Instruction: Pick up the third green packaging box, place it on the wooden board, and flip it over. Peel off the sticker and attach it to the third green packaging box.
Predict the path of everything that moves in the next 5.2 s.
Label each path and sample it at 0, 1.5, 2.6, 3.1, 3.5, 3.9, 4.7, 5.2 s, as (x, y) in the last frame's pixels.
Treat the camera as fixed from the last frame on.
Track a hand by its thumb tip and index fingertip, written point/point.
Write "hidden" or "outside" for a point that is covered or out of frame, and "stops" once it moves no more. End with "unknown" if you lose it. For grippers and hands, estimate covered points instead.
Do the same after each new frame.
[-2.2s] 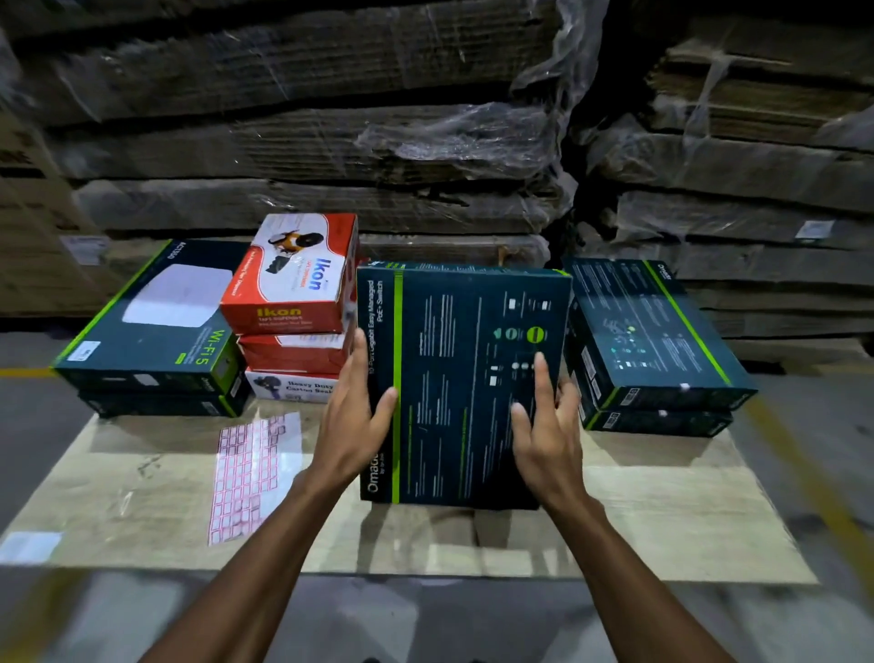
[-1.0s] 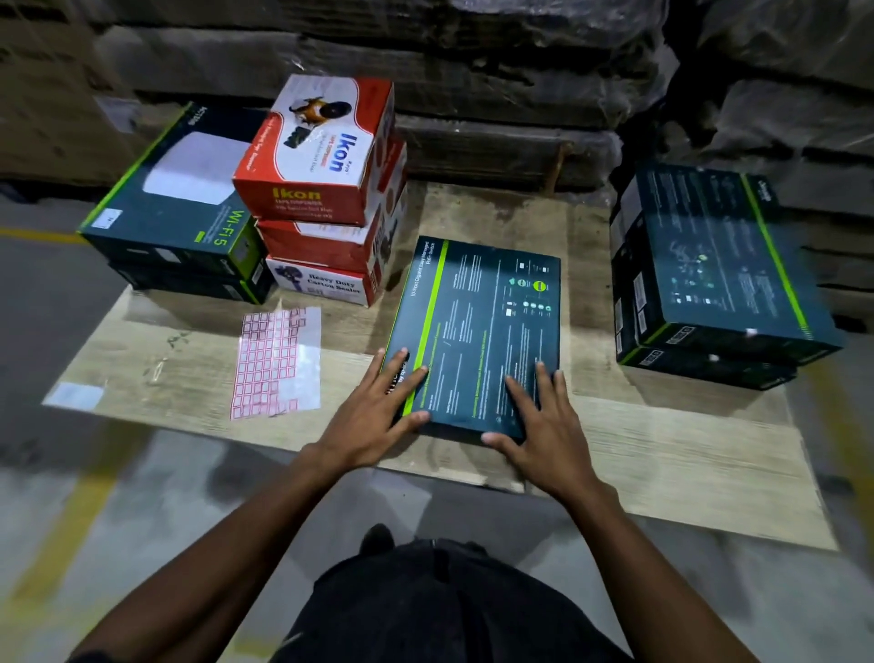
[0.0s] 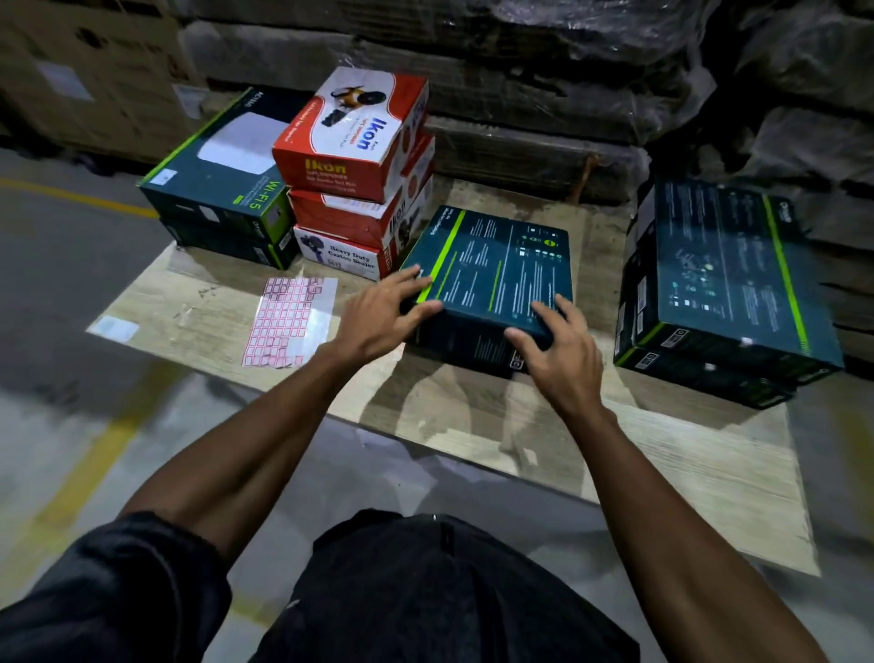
dark green Omada switch box: (489, 273) (479, 291) (481, 292) (481, 292) (481, 292) (481, 292) (481, 292) (489, 296)
small pink and white sticker: hidden hidden hidden hidden (290, 362) (286, 349) (496, 333) (512, 330)
left hand: (439, 302)/(429, 274) (393, 356)/(402, 321) (269, 346)/(275, 325) (270, 346)/(276, 326) (270, 346)/(276, 325) (269, 332)/(272, 322) (385, 320)/(390, 294) (416, 364)/(417, 326)
right hand: (509, 328)/(536, 302) (448, 381)/(473, 343) (298, 366)/(299, 360) (297, 358)/(295, 355) (291, 363)/(295, 361) (283, 346)/(288, 350) (474, 380)/(496, 332) (496, 374)/(516, 329)

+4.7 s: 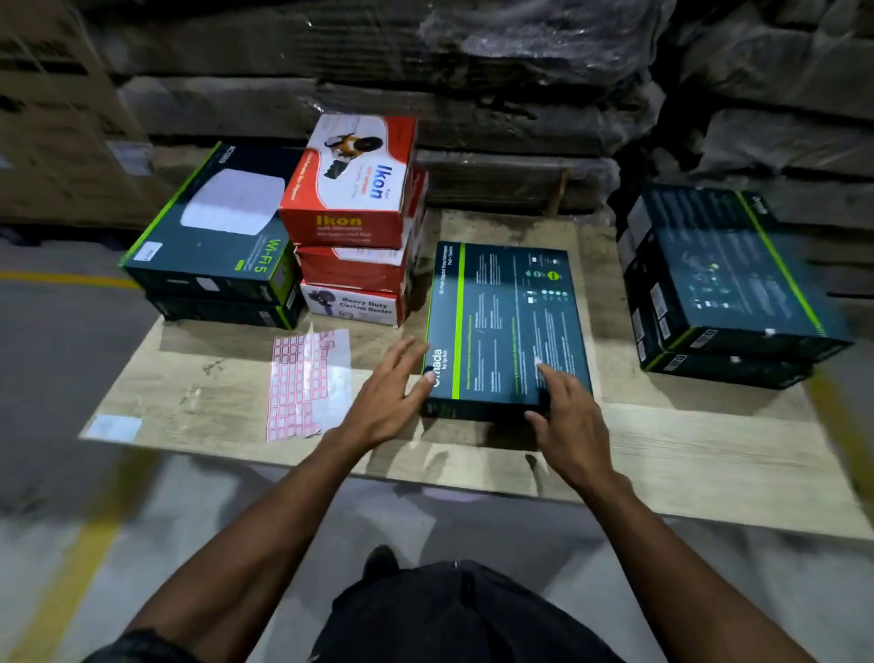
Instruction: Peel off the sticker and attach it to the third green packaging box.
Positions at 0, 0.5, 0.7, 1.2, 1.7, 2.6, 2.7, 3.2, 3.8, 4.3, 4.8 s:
small pink and white sticker: (541, 364) (556, 359) (561, 363) (546, 412) (532, 406) (527, 402) stops
left hand: (432, 371)/(426, 342) (468, 409)/(457, 369) (467, 409)/(464, 381) (491, 405)/(510, 385) (496, 402)/(511, 385) stops
right hand: (528, 415)/(540, 363) (549, 405)/(561, 356) (557, 408)/(563, 365) (537, 422)/(539, 406) (530, 418)/(528, 401) (528, 408)/(523, 397) (529, 409)/(524, 397) (528, 418)/(520, 411) (522, 399)/(515, 410) stops

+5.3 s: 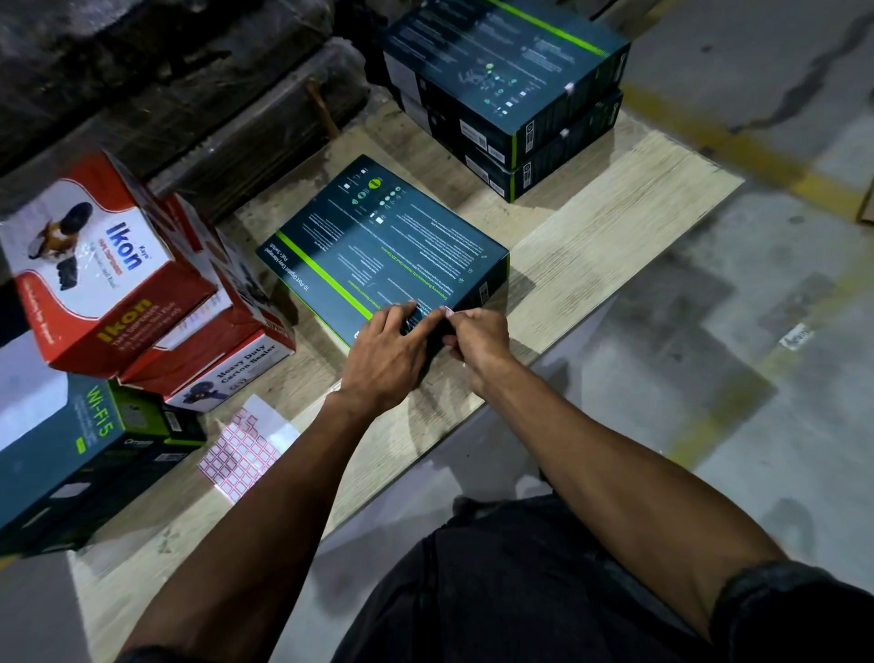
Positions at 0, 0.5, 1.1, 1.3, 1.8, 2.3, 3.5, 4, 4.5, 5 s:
left hand: (431, 339)/(435, 314) (433, 338)/(435, 312) (432, 345)/(437, 312) (429, 344)/(436, 311) (421, 339)/(399, 314) stops
right hand: (443, 309)/(442, 324) (443, 309)/(441, 324) (482, 305)/(475, 297) (479, 288)/(481, 264) (440, 307)/(450, 225) (441, 308)/(444, 229) (434, 309)/(439, 239) (447, 309)/(445, 243) (440, 315)/(427, 265) (445, 318)/(427, 266)

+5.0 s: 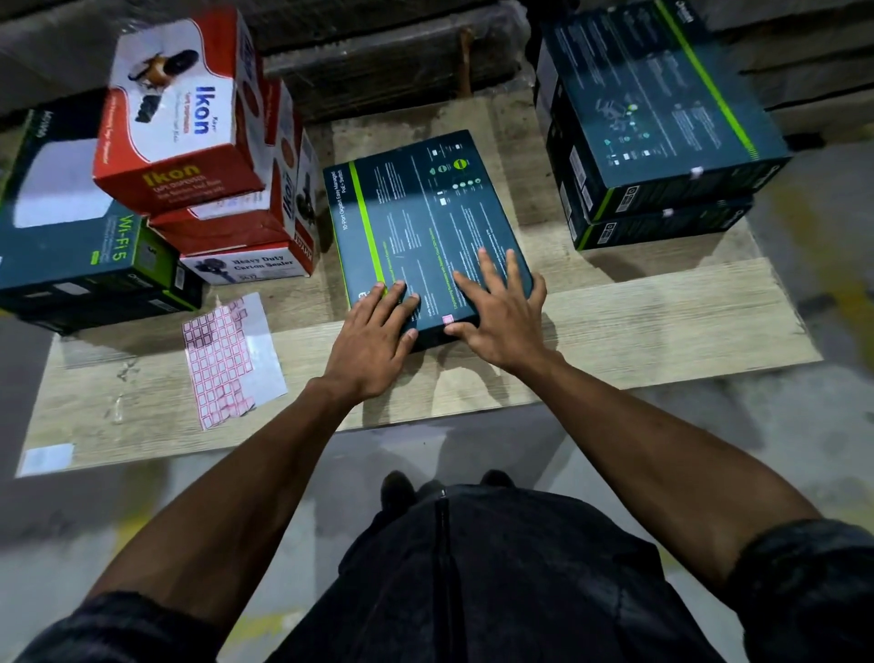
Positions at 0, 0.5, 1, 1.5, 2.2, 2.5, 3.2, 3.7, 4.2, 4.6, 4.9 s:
right hand: (446, 324)/(457, 268) (441, 326)/(458, 267) (444, 330)/(457, 270) (442, 326)/(456, 270) (447, 323)/(467, 256) (439, 315)/(479, 244) (440, 313)/(470, 246) (440, 312)/(469, 250) (451, 322)/(474, 254) (441, 325)/(474, 260) (442, 324)/(470, 262)

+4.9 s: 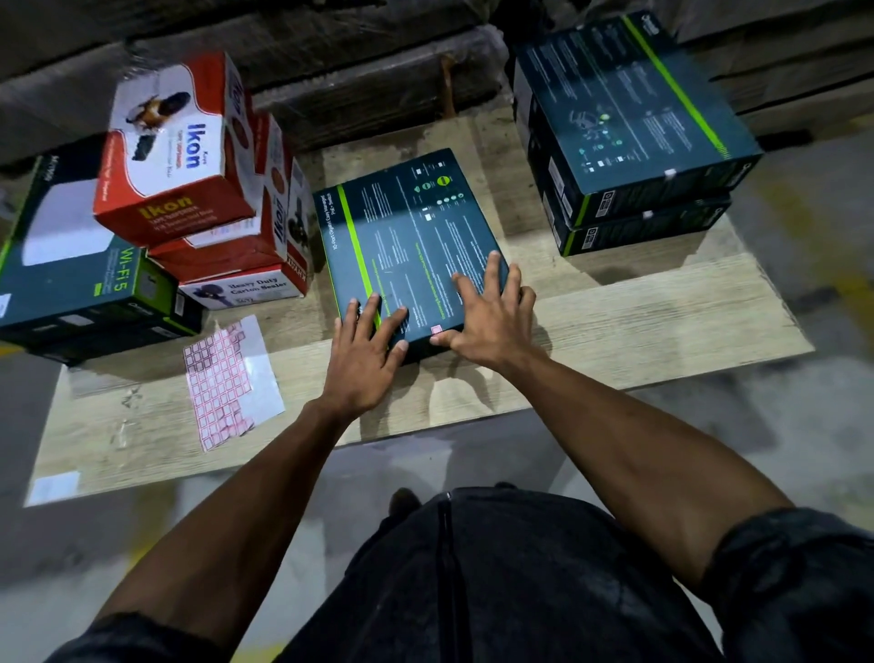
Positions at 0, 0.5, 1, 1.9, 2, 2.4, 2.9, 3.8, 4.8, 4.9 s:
dark green Omada switch box: (410, 249) (410, 247) (413, 252) (423, 281) (425, 283) (424, 250) (410, 292) (420, 317) (405, 281) (410, 284)
small pink and white sticker: (436, 329) (435, 329) (438, 337) (443, 365) (441, 368) (439, 372) (458, 408) hidden (411, 178) (404, 186)
left hand: (403, 340)/(399, 307) (403, 339)/(399, 307) (405, 346)/(401, 312) (378, 302)/(350, 280) (378, 303)/(350, 279) (360, 288)/(307, 245) (248, 221)/(206, 172) (291, 293)/(300, 294) (327, 343)/(285, 381) (330, 358)/(281, 363)
right hand: (431, 334)/(456, 273) (429, 333)/(459, 273) (430, 351)/(461, 280) (446, 279)/(499, 259) (448, 283)/(497, 258) (474, 236)/(513, 213) (463, 250)/(466, 227) (464, 251)/(485, 208) (452, 295)/(470, 261) (452, 293)/(477, 258)

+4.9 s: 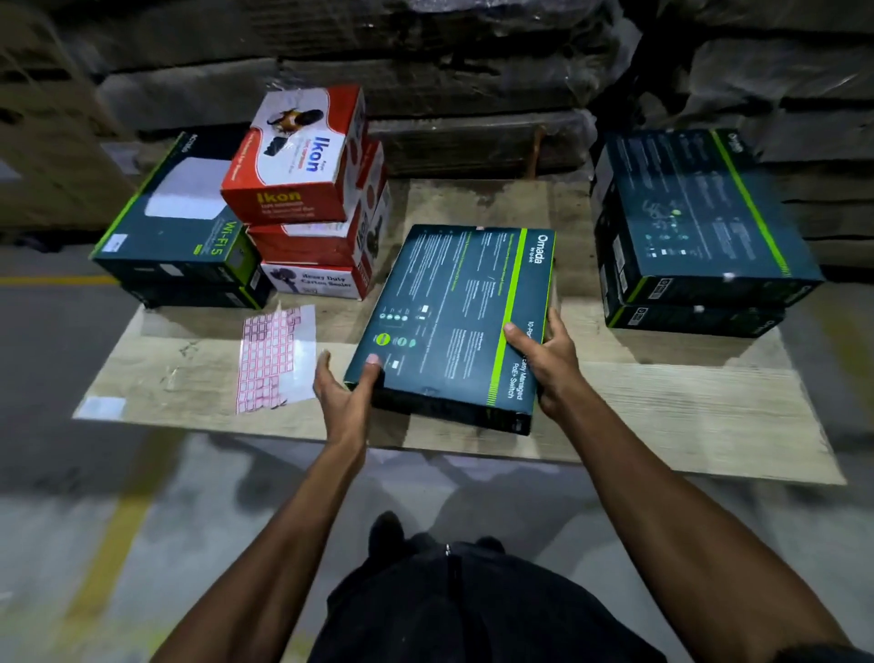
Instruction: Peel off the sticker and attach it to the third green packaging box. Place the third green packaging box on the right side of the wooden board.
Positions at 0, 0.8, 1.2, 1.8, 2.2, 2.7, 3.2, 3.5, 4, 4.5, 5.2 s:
dark green Omada switch box: (460, 314) (462, 309) (465, 288) (470, 288) (470, 288) (470, 288) (470, 288) (470, 288) (470, 288) (470, 288) (478, 278)
small pink and white sticker: (479, 228) (465, 230) (470, 213) (471, 212) (471, 212) (471, 212) (471, 212) (471, 212) (471, 212) (471, 212) (476, 204)
small pink and white sticker: hidden hidden hidden hidden hidden hidden (281, 398) (281, 403) (311, 370) (445, 337) (499, 325)
left hand: (376, 359)/(330, 353) (419, 393)/(397, 349) (421, 362)/(399, 323) (263, 399)/(270, 381) (249, 398)/(253, 382) (256, 402)/(257, 381) (253, 397)/(258, 382) (256, 398)/(259, 382) (258, 398)/(259, 380) (358, 368)/(355, 336) (422, 357)/(424, 335)
right hand: (500, 332)/(530, 307) (473, 402)/(502, 338) (472, 367)/(501, 316) (333, 390)/(336, 378) (278, 386)/(282, 378) (285, 400)/(289, 397) (282, 390)/(283, 387) (284, 398)/(283, 397) (320, 366)/(315, 376) (441, 379)/(449, 343) (499, 356)/(502, 329)

